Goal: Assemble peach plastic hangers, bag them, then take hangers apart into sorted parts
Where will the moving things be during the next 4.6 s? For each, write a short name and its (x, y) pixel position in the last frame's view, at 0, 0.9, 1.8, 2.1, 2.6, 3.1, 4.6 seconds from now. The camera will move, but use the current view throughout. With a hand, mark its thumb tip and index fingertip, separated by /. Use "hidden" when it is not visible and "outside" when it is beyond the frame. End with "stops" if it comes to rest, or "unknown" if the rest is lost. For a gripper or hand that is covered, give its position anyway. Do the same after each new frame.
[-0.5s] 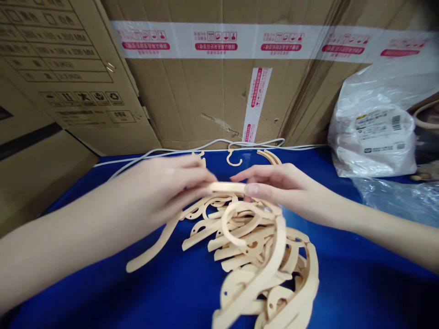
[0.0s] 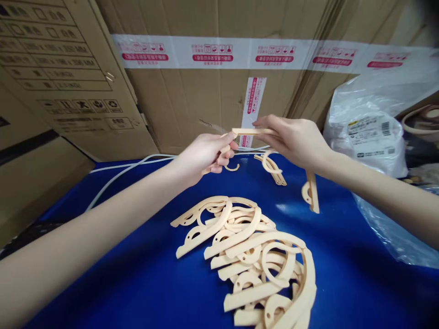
peach folding hanger: (274, 143) (292, 128) (239, 151) (241, 141) (210, 156) (206, 158) (253, 138)
peach hanger end piece: (218, 157) (192, 167) hidden hidden hidden hidden hidden
peach hanger arm: hidden hidden hidden (269, 149) (287, 161) (275, 166) (273, 168)
left hand: (233, 130)/(235, 146) (207, 151)/(204, 151) (239, 158)/(248, 160) (243, 145)/(249, 147) (222, 138)/(230, 150) (217, 138)/(220, 147) (230, 136)/(224, 156)
right hand: (256, 134)/(254, 129) (266, 115)/(263, 121) (259, 141)/(255, 144) (257, 144)/(255, 143) (273, 149)/(278, 153) (262, 164)/(271, 154) (250, 136)/(246, 137)

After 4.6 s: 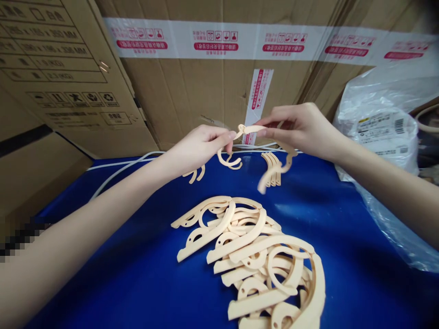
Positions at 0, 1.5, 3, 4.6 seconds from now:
peach folding hanger: (259, 135) (253, 140) (290, 168) hidden
peach hanger hook: (226, 154) (234, 168) stops
peach hanger end piece: (271, 173) (220, 159) (202, 163) (193, 169)
peach folding hanger: (209, 218) (209, 218) (209, 218) (215, 206)
left hand: (235, 133)/(228, 154) (237, 140)/(241, 149) (212, 170)/(193, 159) (194, 207)/(191, 206)
right hand: (257, 134)/(252, 134) (272, 141)/(273, 138) (291, 174)/(288, 172) (243, 186)/(235, 183)

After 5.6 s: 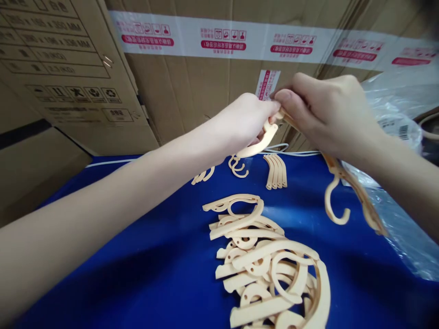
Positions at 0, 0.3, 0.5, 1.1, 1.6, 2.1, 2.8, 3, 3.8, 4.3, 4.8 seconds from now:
peach folding hanger: (322, 155) (322, 172) (314, 176) (341, 145) (238, 146) (247, 155) (244, 167) (245, 170) (271, 136) (307, 161) (289, 151)
peach hanger end piece: hidden hidden (254, 163) (201, 168) hidden hidden hidden hidden hidden hidden hidden
peach hanger arm: hidden hidden hidden hidden hidden (275, 158) (290, 169) stops
peach hanger hook: hidden hidden hidden hidden hidden hidden hidden hidden (242, 140) (250, 160) (243, 165)
peach hanger end piece: hidden hidden hidden hidden hidden hidden hidden hidden hidden (344, 184) (269, 186)
right hand: (279, 97)/(281, 103) (280, 128)/(276, 122) (272, 146)/(269, 149) (288, 120)/(279, 122) (273, 145)/(279, 137) (270, 156)/(262, 156) (283, 155)/(284, 157) (282, 159)/(283, 154) (271, 133)/(266, 135) (274, 137)/(269, 147) (304, 121)/(306, 118)

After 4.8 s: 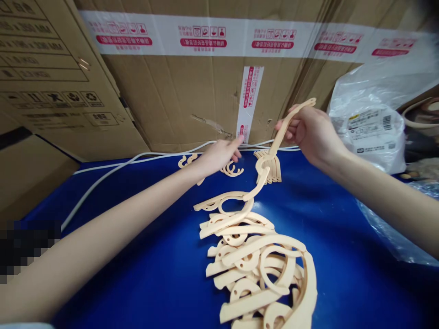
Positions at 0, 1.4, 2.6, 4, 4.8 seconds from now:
peach folding hanger: (276, 146) (285, 141) (280, 165) hidden hidden
peach hanger end piece: (258, 183) (213, 160) (193, 166) hidden hidden
peach folding hanger: (228, 209) (228, 209) (228, 209) (237, 187) (302, 157)
left hand: (242, 141)/(239, 158) (223, 137)/(223, 152) (202, 149)/(192, 158) (222, 179)/(214, 181) (220, 133)/(216, 145)
right hand: (288, 117)/(289, 113) (277, 132)/(277, 141) (287, 172)/(278, 170) (239, 171)/(231, 167) (253, 128)/(255, 141)

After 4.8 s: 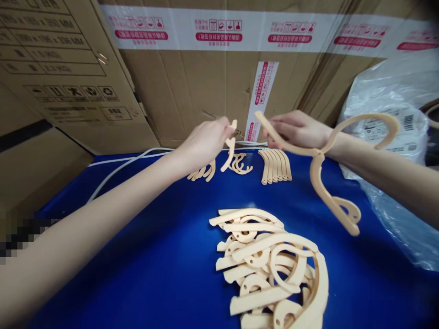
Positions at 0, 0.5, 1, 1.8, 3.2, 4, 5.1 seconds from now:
peach folding hanger: (319, 155) (327, 148) (239, 149) (253, 160) (273, 183) (262, 178) (271, 146)
peach hanger end piece: (230, 151) (200, 164) hidden hidden hidden hidden hidden
peach hanger arm: hidden hidden (264, 144) (304, 151) (289, 164) (289, 165) (293, 170)
left hand: (233, 129)/(227, 141) (213, 148)/(206, 149) (248, 158)/(252, 146) (252, 173)/(254, 166) (261, 189)/(270, 181) (271, 185)/(273, 175) (238, 137)/(237, 153)
right hand: (267, 125)/(268, 138) (286, 109)/(277, 111) (268, 146)/(269, 139) (287, 140)/(293, 150) (284, 160)/(283, 157) (285, 158)/(284, 155) (261, 141)/(261, 142)

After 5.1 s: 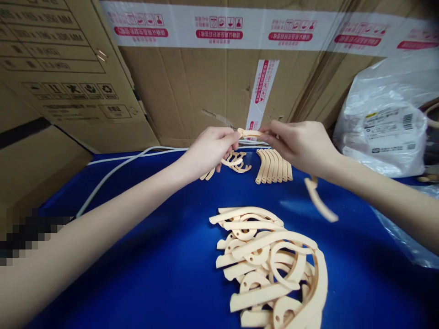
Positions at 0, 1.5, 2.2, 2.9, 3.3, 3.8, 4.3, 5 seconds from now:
peach folding hanger: (271, 144) (246, 144) (297, 129) (294, 163) (290, 163) hidden hidden hidden
peach hanger hook: (230, 154) (226, 163) stops
peach hanger end piece: (319, 199) (221, 160) (203, 154) (189, 164) (187, 166) (187, 166) hidden hidden
peach folding hanger: (279, 254) (279, 254) (279, 254) (279, 254) (279, 254) (279, 236) (289, 189) (319, 163)
peach hanger end piece: hidden hidden hidden hidden hidden hidden (255, 171) (208, 147)
left hand: (238, 135)/(237, 151) (233, 141)/(233, 151) (210, 138)/(209, 148) (195, 154)/(185, 158) (194, 154)/(179, 156) (255, 236)/(234, 219) (252, 133)/(249, 155) (214, 137)/(207, 151)
right hand: (260, 139)/(260, 141) (258, 146)/(259, 142) (290, 120)/(283, 130) (302, 167)/(295, 167) (296, 169)/(290, 166) (269, 223)/(270, 225) (269, 148)/(267, 149) (268, 135)/(270, 151)

